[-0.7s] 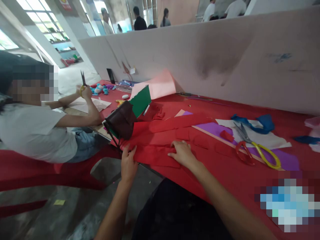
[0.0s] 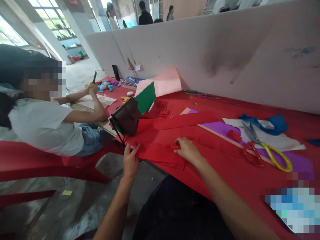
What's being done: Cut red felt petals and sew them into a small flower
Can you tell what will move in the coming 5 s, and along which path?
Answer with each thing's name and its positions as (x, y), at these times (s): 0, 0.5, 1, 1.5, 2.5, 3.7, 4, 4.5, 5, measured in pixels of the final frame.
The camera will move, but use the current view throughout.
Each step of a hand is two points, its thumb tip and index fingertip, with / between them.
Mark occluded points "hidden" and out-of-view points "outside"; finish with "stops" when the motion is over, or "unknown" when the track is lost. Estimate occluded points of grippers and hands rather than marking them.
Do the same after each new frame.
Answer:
scissors with red and yellow handles: (261, 145) (261, 145) (261, 145) (261, 145) (261, 145) (260, 144) (261, 144) (261, 144) (249, 174)
folded red felt piece: (158, 154) (162, 157) (194, 165) (191, 163) (190, 160) (189, 162) (191, 160) (138, 132) (168, 154)
left hand: (133, 156)/(140, 144) (139, 154)/(143, 145) (169, 158)/(169, 149) (169, 159)/(169, 150) (195, 171)/(199, 160) (163, 155)/(158, 153) (167, 147)/(163, 146) (176, 126)/(188, 123) (185, 152)/(198, 148)
right hand: (176, 150)/(176, 144) (184, 157)/(185, 155) (211, 164)/(209, 154) (194, 169)/(197, 156) (241, 162)/(238, 155) (251, 151)/(257, 147) (262, 152)/(266, 146) (264, 151)/(269, 143) unknown

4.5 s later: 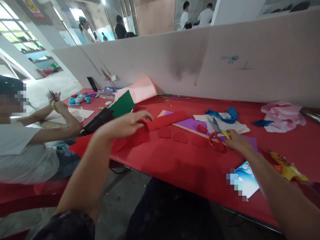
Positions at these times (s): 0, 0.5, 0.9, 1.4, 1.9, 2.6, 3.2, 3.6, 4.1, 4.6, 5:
scissors with red and yellow handles: (221, 133) (210, 160) (192, 203) (177, 193) (174, 190) (171, 187) (174, 185) (181, 187) (180, 185) (181, 187) (179, 190)
folded red felt piece: (102, 141) (145, 156) (146, 157) (144, 157) (145, 157) (145, 156) (146, 156) (150, 156) (150, 155) (151, 155) (151, 157)
left hand: (142, 130)/(151, 125) (160, 152)/(170, 146) (160, 159)/(162, 159) (160, 159)/(162, 159) (160, 159)/(162, 158) (160, 159)/(162, 158) (160, 159)/(163, 158) (165, 163)/(168, 154) (171, 160)/(171, 154) (169, 159)/(172, 153) (169, 163)/(173, 158)

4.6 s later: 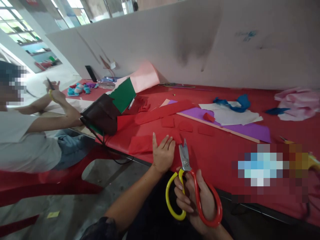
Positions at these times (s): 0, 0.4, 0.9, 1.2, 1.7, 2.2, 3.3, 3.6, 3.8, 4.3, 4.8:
scissors with red and yellow handles: (189, 174) (187, 177) (190, 178) (187, 181) (184, 183) (188, 178) (207, 181) (204, 181) (203, 181) (198, 181) (201, 179)
folded red felt piece: (154, 143) (155, 145) (156, 145) (155, 144) (152, 147) (153, 149) (162, 153) (167, 161) (167, 161) (164, 151) (165, 151)
left hand: (174, 147)/(177, 141) (174, 151)/(179, 146) (169, 154)/(178, 148) (167, 155)/(177, 151) (165, 155)/(174, 152) (166, 159)/(175, 156) (163, 167)/(173, 158) (161, 170)/(174, 166) (162, 169)/(170, 165) (161, 151)/(157, 156) (160, 148)/(157, 155)
right hand: (195, 169)/(185, 177) (196, 172)/(183, 183) (201, 173)/(184, 179) (198, 178)/(180, 179) (195, 178)/(177, 179) (198, 173)/(180, 175) (209, 178)/(196, 177) unknown

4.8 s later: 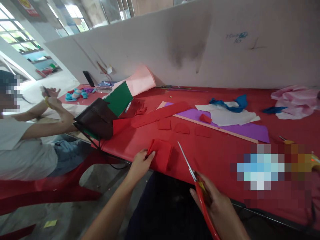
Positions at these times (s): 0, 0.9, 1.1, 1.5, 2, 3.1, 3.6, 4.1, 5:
scissors with red and yellow handles: (197, 183) (191, 151) (191, 151) (191, 151) (191, 151) (191, 151) (191, 151) (191, 151) (193, 154)
folded red felt piece: (161, 155) (151, 153) (149, 154) (154, 158) (153, 156) (169, 165) (173, 161) (186, 160) (173, 152)
left hand: (155, 152)/(152, 160) (144, 148)/(142, 156) (140, 150)/(141, 156) (146, 153)/(146, 145) (157, 150)/(156, 143) (158, 169)/(162, 157) (171, 156)/(173, 152) (185, 159)/(184, 152) (172, 151)/(170, 148)
right hand: (192, 188)/(196, 173) (160, 165)/(166, 150) (147, 175)/(155, 159) (159, 167)/(162, 160) (160, 164)/(164, 159) (175, 167)/(175, 158) (186, 163)/(187, 155) (194, 155)/(190, 152) (200, 160)/(199, 154)

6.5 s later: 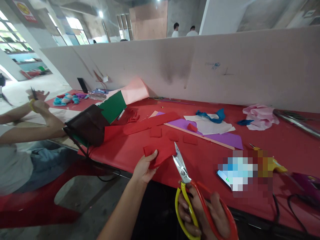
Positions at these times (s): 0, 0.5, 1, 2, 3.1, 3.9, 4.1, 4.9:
scissors with red and yellow handles: (190, 186) (198, 190) (200, 196) (192, 199) (196, 177) (188, 158) stops
folded red felt piece: (159, 151) (162, 155) (157, 155) (157, 155) (158, 162) (166, 171) (167, 167) (170, 173)
left hand: (158, 152)/(158, 150) (159, 155)/(159, 154) (154, 155)/(154, 152) (153, 155)/(155, 153) (154, 160)/(155, 156) (163, 161)/(164, 155) (163, 165)/(162, 160) (157, 168)/(158, 168)
right hand: (211, 187)/(187, 199) (228, 192)/(194, 194) (225, 199)/(194, 200) (214, 199)/(181, 197) (190, 185)/(190, 171) (168, 163)/(169, 165) (172, 160)/(175, 163) (182, 168)/(179, 171)

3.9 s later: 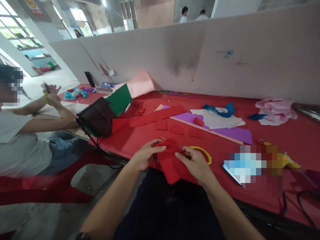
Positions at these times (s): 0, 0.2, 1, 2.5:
scissors with red and yellow handles: (193, 150) (193, 150) (193, 150) (182, 185)
folded red felt piece: (171, 161) (172, 157) (174, 163) (151, 150)
left hand: (168, 151)/(169, 146) (168, 155)/(167, 150) (163, 158)/(164, 158) (147, 148)/(148, 143)
right hand: (173, 154)/(174, 155) (177, 151)/(180, 154) (186, 159)/(183, 162) (194, 195)/(172, 187)

